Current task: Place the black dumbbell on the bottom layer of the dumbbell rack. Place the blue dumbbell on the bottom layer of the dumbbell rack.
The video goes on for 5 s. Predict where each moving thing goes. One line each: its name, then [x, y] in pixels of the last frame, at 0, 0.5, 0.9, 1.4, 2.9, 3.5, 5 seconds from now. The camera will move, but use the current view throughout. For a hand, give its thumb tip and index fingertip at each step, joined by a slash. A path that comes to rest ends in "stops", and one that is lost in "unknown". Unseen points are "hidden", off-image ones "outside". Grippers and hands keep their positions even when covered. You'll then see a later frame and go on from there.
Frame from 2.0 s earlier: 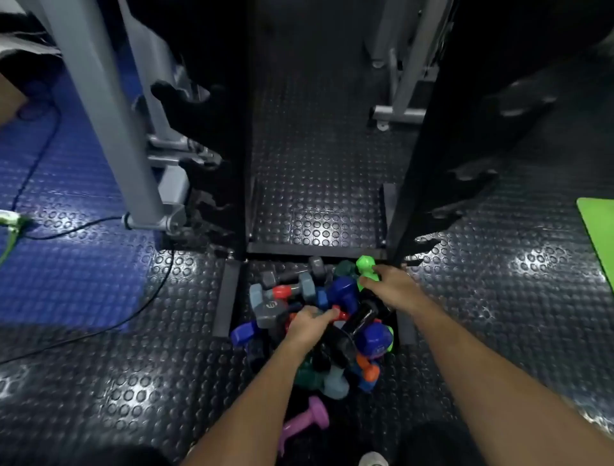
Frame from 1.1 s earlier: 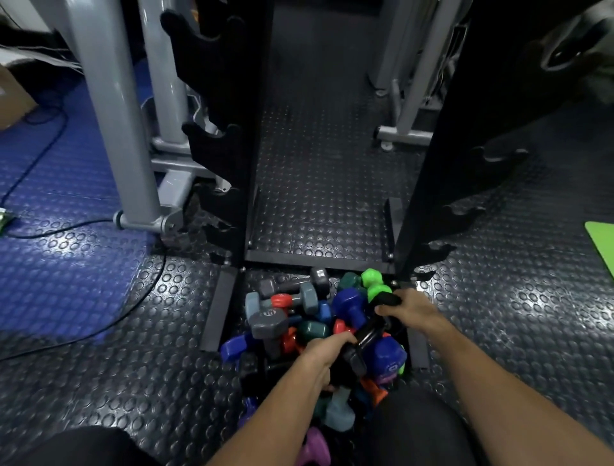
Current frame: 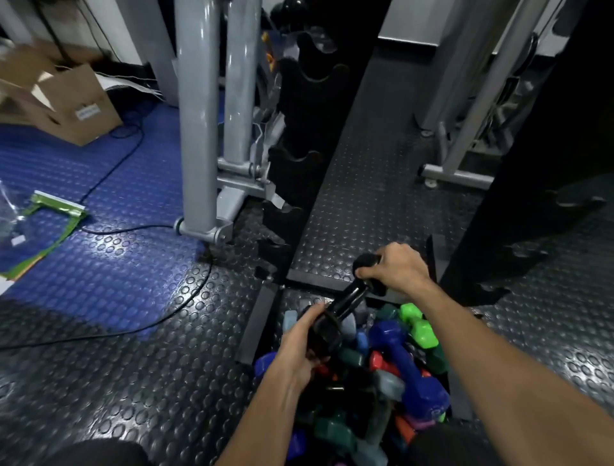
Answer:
black dumbbell: [346, 301] [289, 302] [249, 309] [236, 260] [268, 273] stops
blue dumbbell: [406, 365] [406, 365] [406, 365] [406, 365] [406, 365] hidden [390, 355]
left hand: [328, 304]/[332, 317] [277, 312]/[281, 321] [238, 314]/[243, 329] [230, 267]/[231, 281] [260, 265]/[275, 279] [283, 289]/[282, 310] [351, 319]/[351, 315]
right hand: [354, 271]/[377, 274] [293, 273]/[304, 267] [274, 274]/[288, 272] [282, 258]/[288, 250] [288, 240]/[290, 247] [299, 281]/[304, 284] [362, 342]/[381, 326]

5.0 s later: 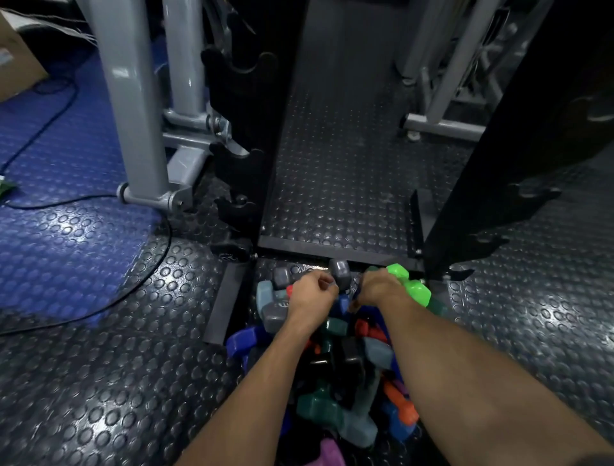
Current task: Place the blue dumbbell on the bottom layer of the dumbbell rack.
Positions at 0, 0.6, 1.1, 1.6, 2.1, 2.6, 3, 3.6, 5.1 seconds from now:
blue dumbbell: [378, 322] [373, 315] [400, 333] [417, 340] [425, 333] [406, 266] [339, 254] [224, 275] [208, 168]
left hand: [332, 285]/[333, 281] [323, 279]/[327, 276] [318, 276]/[322, 275] [413, 332]/[399, 331] [444, 385]/[420, 348] [392, 300]/[380, 278] [330, 285]/[309, 272] [203, 297]/[201, 296] [213, 185]/[198, 193]
right hand: [346, 310]/[367, 291] [352, 314]/[365, 289] [363, 304]/[383, 285] [391, 299]/[410, 281] [399, 293]/[421, 278] [407, 216]/[434, 223] [349, 204]/[367, 216] [296, 197]/[295, 225] [288, 177]/[268, 187]

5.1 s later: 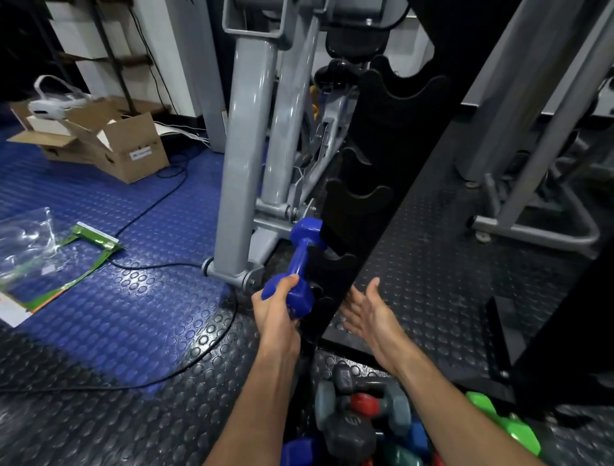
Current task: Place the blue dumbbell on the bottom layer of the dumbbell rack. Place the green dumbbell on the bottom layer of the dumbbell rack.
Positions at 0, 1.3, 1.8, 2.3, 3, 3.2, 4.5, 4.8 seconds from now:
blue dumbbell: [298, 263] [313, 299] stops
dark green dumbbell: [486, 442] [486, 442] [486, 442] [486, 442] [486, 442] [486, 442] [499, 437] [503, 422]
lime green dumbbell: [502, 422] [502, 422] [502, 422] [502, 422] [537, 424] [541, 427] [516, 462] [516, 462]
left hand: [298, 278]/[282, 283] [353, 315]/[333, 318] [415, 378]/[393, 371] [453, 409]/[447, 408] [430, 379]/[439, 369] [422, 370]/[429, 361] [477, 401]/[457, 397] [473, 392]/[456, 377]
right hand: [372, 279]/[345, 283] [386, 278]/[356, 289] [422, 347]/[420, 355] [463, 402]/[465, 399] [511, 439]/[523, 421] [520, 451]/[527, 426] [520, 449]/[538, 455] [525, 446]/[560, 445]

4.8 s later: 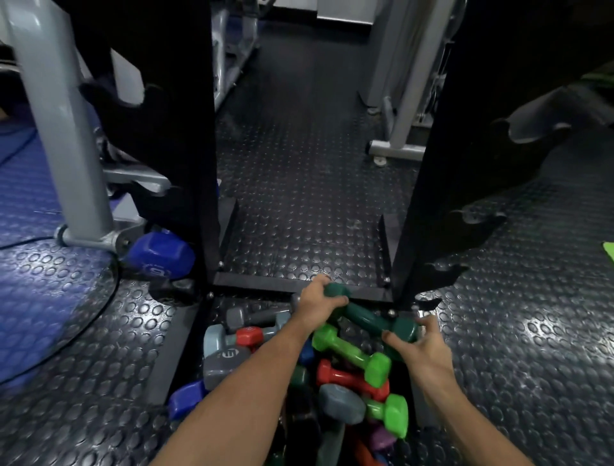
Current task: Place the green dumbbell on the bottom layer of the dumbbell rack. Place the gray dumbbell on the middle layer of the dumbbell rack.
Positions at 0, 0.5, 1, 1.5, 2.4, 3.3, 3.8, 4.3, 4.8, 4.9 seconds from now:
dark green dumbbell: [369, 320] [296, 292] [168, 279] outside [93, 136] [157, 190] [145, 196] stops
left hand: [348, 302]/[334, 292] [268, 289]/[273, 289] [108, 304]/[122, 285] outside [88, 141]/[56, 169] [197, 195]/[126, 165] [188, 210]/[94, 179] [199, 282]/[145, 289] [242, 300]/[231, 310] [248, 305]/[231, 314]
right hand: [383, 334]/[410, 326] [323, 287]/[337, 274] [238, 196]/[238, 220] [199, 137]/[200, 164] [195, 136]/[188, 161] [205, 151]/[178, 167] [212, 149]/[201, 166] [262, 232]/[266, 246] [300, 297]/[310, 310] [296, 300]/[309, 318]

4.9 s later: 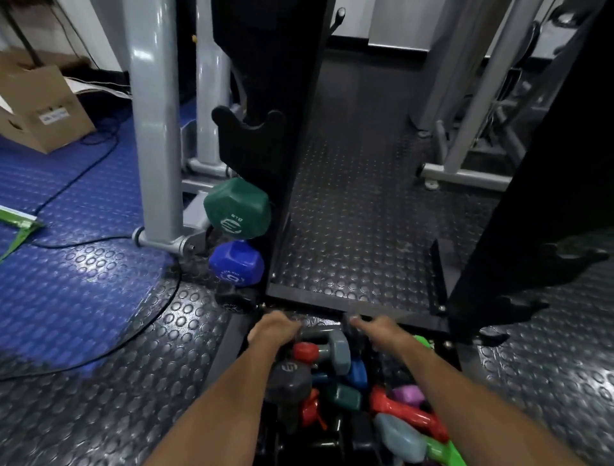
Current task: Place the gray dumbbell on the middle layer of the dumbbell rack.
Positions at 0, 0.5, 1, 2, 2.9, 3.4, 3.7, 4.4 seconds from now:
gray dumbbell: [320, 331] [324, 326] [342, 303] [246, 133] [145, 19] [182, 52] [217, 66] [242, 117]
left hand: [303, 319]/[284, 326] [304, 320]/[289, 330] [319, 307]/[296, 306] [189, 188]/[181, 165] [141, 30]/[103, 71] [230, 44]/[165, 54] [289, 66]/[198, 39] [320, 135]/[197, 62]
right hand: [350, 319]/[362, 339] [343, 332]/[359, 338] [372, 303]/[385, 310] [312, 61]/[336, 77] outside/[315, 33] outside/[313, 42] outside/[311, 40] outside/[322, 44]

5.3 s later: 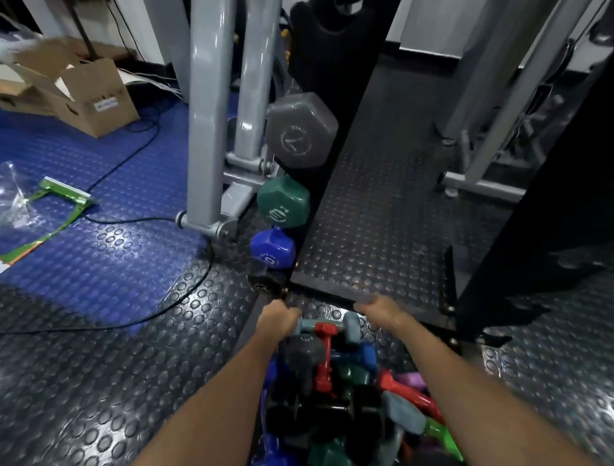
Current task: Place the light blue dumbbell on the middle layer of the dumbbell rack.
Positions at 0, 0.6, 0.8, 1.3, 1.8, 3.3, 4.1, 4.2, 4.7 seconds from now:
light blue dumbbell: [324, 327] [320, 320] [323, 316] [361, 283] [401, 229] outside outside outside outside
left hand: [299, 309]/[290, 317] [307, 317]/[295, 324] [309, 316]/[295, 315] [350, 273]/[338, 276] [366, 234]/[349, 229] outside outside outside outside
right hand: [354, 306]/[361, 314] [338, 323]/[354, 332] [346, 325]/[358, 332] [387, 284]/[394, 294] [428, 231]/[429, 227] outside outside outside outside

